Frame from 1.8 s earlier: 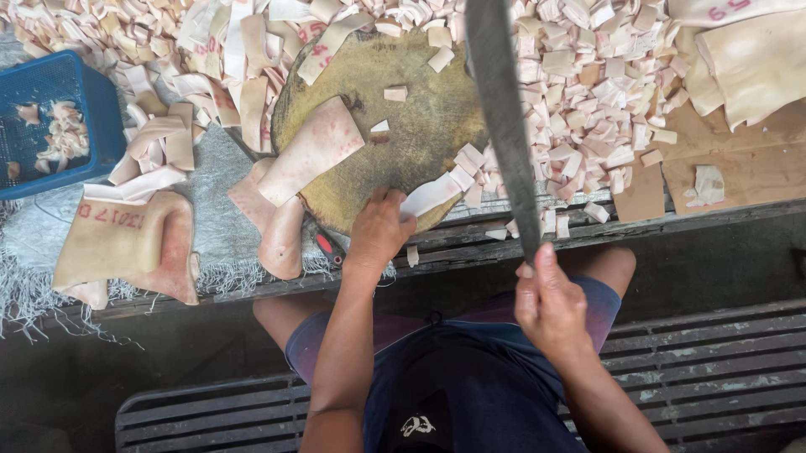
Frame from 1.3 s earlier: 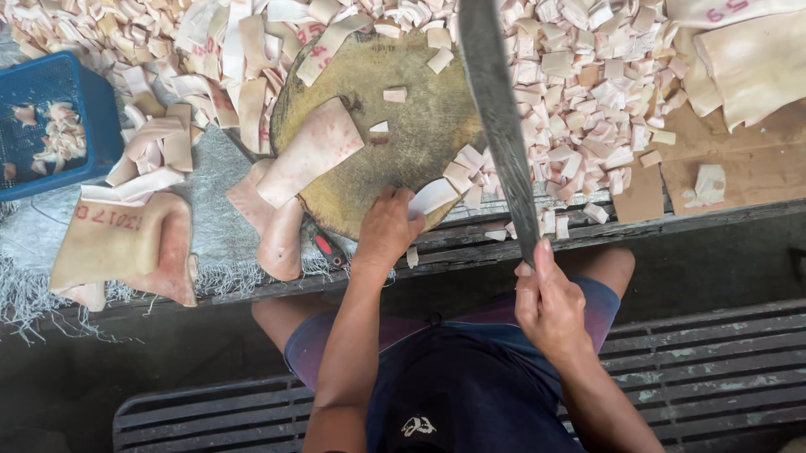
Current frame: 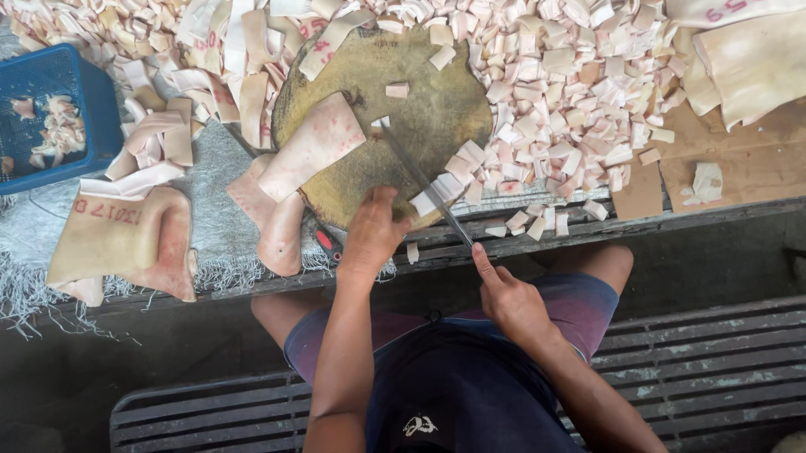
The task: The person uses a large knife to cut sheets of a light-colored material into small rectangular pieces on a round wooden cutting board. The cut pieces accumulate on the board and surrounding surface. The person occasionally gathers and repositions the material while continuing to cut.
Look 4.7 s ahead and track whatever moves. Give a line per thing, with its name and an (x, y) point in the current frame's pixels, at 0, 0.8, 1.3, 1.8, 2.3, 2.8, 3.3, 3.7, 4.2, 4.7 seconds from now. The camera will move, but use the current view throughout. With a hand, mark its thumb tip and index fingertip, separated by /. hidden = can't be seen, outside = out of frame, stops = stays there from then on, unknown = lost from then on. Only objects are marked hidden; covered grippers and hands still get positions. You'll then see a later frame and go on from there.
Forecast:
large knife: (441, 206) (539, 193) (519, 203) (520, 207) (469, 194) (446, 195) (452, 205) (449, 201) (533, 143) (456, 197)
narrow pale rind sheet: (312, 146) (318, 149) (347, 107) (411, 168) (391, 194) (386, 198) (382, 208) (400, 197) (399, 197) (398, 205)
left hand: (407, 220)/(392, 192) (286, 171)/(286, 180) (358, 129)/(340, 88) (396, 154)/(342, 125) (368, 210)/(348, 196) (368, 215)/(347, 200) (369, 216)/(350, 195) (388, 210)/(367, 205) (378, 218)/(353, 195) (386, 216)/(367, 197)
right hand: (487, 290)/(480, 247) (546, 248)/(563, 216) (533, 259)/(541, 225) (533, 261)/(543, 226) (497, 265)/(501, 223) (483, 257)/(479, 215) (490, 273)/(483, 229) (483, 268)/(480, 228) (533, 264)/(541, 243) (489, 260)/(487, 223)

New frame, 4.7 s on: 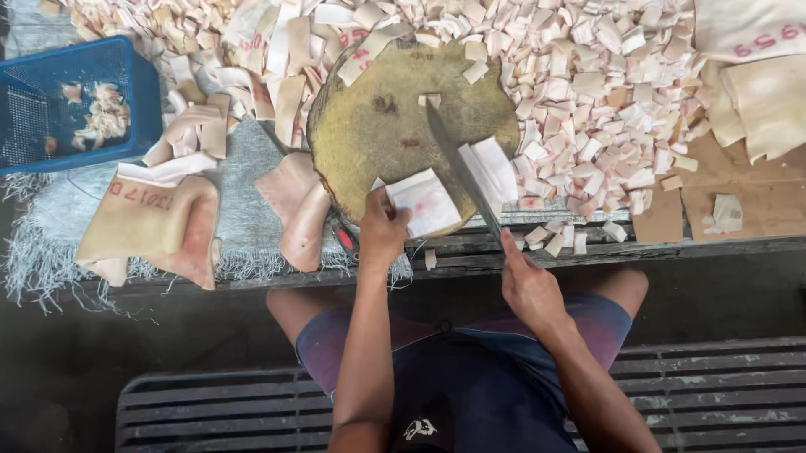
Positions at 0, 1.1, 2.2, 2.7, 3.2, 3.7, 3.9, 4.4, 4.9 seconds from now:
large knife: (479, 201) (464, 212) (578, 198) (533, 197) (517, 217) (507, 208) (543, 167) (511, 203) (485, 208)
left hand: (407, 215)/(389, 195) (394, 217)/(378, 189) (454, 192)/(530, 155) (443, 187)/(465, 165) (422, 227)/(443, 175) (455, 232)/(435, 190) (442, 229)/(434, 203) (446, 226)/(438, 205) (448, 223)/(438, 201)
right hand: (507, 267)/(508, 230) (503, 277)/(496, 234) (575, 256)/(596, 219) (540, 250)/(550, 210) (522, 266)/(531, 224) (521, 270)/(529, 229) (555, 279)/(574, 244) (534, 282)/(541, 243) (513, 283)/(514, 241)

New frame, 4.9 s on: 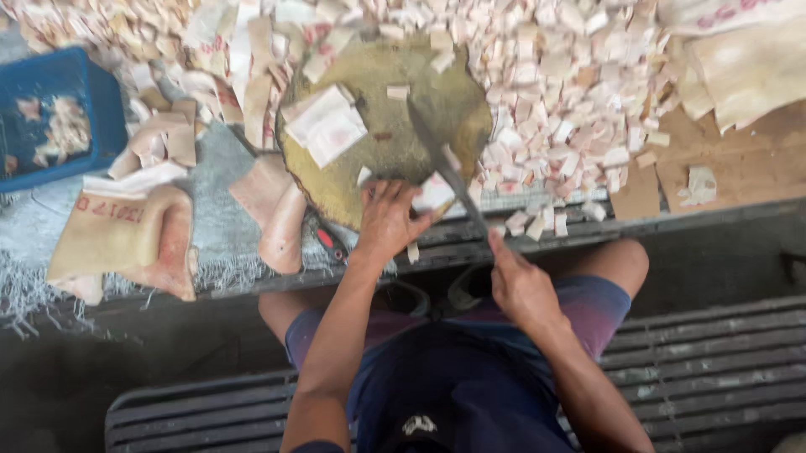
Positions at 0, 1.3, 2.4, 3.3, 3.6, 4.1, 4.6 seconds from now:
large knife: (463, 196) (476, 204) (502, 212) (527, 139) (484, 191) (469, 201) (469, 195)
white rind strip: (336, 137) (336, 137) (354, 138) (432, 191) (431, 198) (434, 192) (440, 188)
left hand: (429, 214)/(418, 192) (398, 198)/(384, 179) (348, 141)/(341, 134) (418, 195)/(417, 182) (416, 196)/(418, 180) (415, 192)/(413, 185) (421, 187)/(419, 187)
right hand: (496, 268)/(493, 226) (507, 279)/(508, 235) (519, 268)/(528, 228) (527, 259)/(551, 232) (510, 268)/(514, 227) (498, 267)/(496, 223) (500, 275)/(497, 229)

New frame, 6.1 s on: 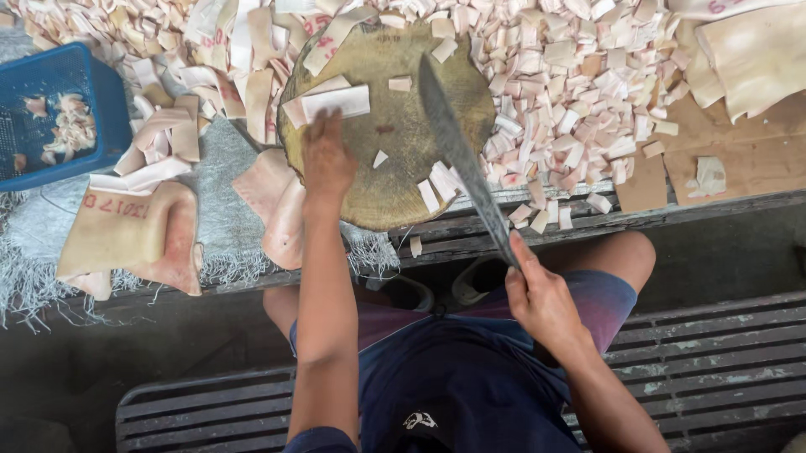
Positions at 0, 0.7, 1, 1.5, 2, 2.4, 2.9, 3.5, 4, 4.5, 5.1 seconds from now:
large knife: (480, 191) (516, 194) (456, 212) (541, 178) (573, 140) (488, 184) (460, 196) (461, 196) (445, 203) (465, 219) (503, 201)
white rind strip: (335, 104) (358, 118) (321, 124) (421, 191) (423, 187) (425, 192) (424, 192) (422, 191) (423, 194) hidden hidden
pinkish rind strip: (316, 96) (316, 96) (316, 96) (316, 96) (316, 96) (316, 96) (316, 96) (316, 96) (316, 96) (323, 102) (380, 109)
left hand: (342, 148)/(338, 114) (351, 124)/(339, 115) (304, 130)/(296, 120) (413, 192)/(406, 173) (413, 206)/(408, 171) (420, 204)/(412, 169) (413, 211)/(408, 185) (417, 207)/(409, 182) (405, 210)/(392, 175) (313, 129)/(293, 94) (369, 136)/(376, 122)
right hand: (512, 275)/(519, 233) (531, 261)/(546, 220) (491, 275)/(488, 235) (548, 236)/(560, 202) (552, 256)/(588, 232) (517, 260)/(522, 220) (494, 267)/(491, 224) (495, 269)/(491, 226) (490, 278)/(484, 235) (502, 271)/(507, 232) (519, 257)/(531, 220)

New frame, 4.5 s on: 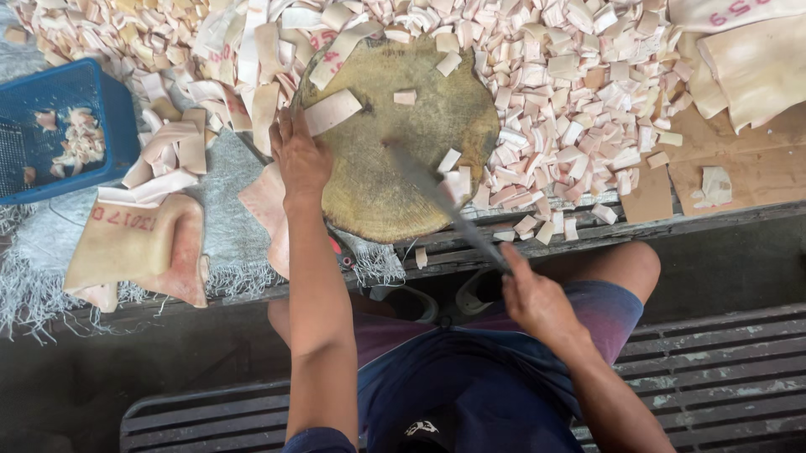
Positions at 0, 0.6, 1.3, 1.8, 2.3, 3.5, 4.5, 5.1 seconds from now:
large knife: (469, 229) (506, 211) (467, 203) (479, 175) (507, 154) (444, 250) (454, 209) (500, 191)
pinkish rind strip: (327, 115) (383, 123) (433, 196) (420, 203) (423, 204) (418, 209) hidden hidden
wide pale rind sheet: (270, 211) (270, 211) (270, 211) (270, 211) (270, 211) (270, 211) (276, 214) (393, 172)
left hand: (317, 140)/(298, 106) (372, 147)/(380, 133) (418, 223)/(426, 201) (408, 229)/(398, 202) (415, 224)/(407, 202) (364, 224)/(351, 207) (288, 241)/(269, 226) (315, 181)/(345, 169)
right hand: (506, 280)/(511, 242) (523, 267)/(535, 230) (498, 277)/(495, 234) (508, 274)/(516, 242) (524, 279)/(544, 250) (489, 304)/(488, 259) (471, 245)/(464, 238) (503, 239)/(501, 231)

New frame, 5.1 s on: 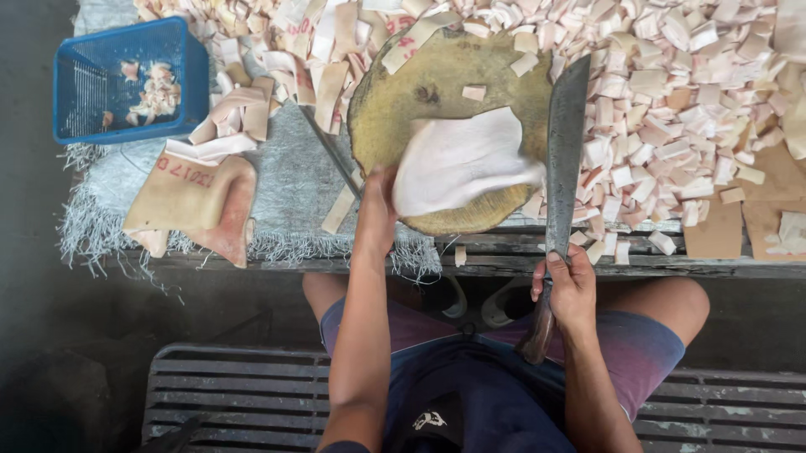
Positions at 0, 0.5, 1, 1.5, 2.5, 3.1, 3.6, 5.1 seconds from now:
large knife: (560, 204) (569, 216) (529, 207) (699, 169) (567, 157) (527, 211) (586, 185) (527, 201)
wide pale rind sheet: (463, 164) (471, 166) (449, 180) (449, 177) (444, 190) (434, 207) (480, 139) (428, 197)
long white rind strip: hidden hidden hidden hidden (514, 167) (529, 178) (558, 151) (553, 148)
left hand: (378, 160)/(407, 153) (418, 198)/(414, 194) (433, 233)/(370, 194) (420, 222)/(390, 189) (410, 233)/(380, 198) (408, 230)/(402, 213) (471, 163)/(469, 148) (411, 221)/(411, 211)
right hand: (553, 254)/(552, 245) (564, 268)/(567, 256) (546, 282)/(556, 241) (633, 294)/(678, 272) (586, 272)/(603, 240) (546, 280)/(553, 238) (592, 254)/(604, 214) (545, 270)/(551, 228)

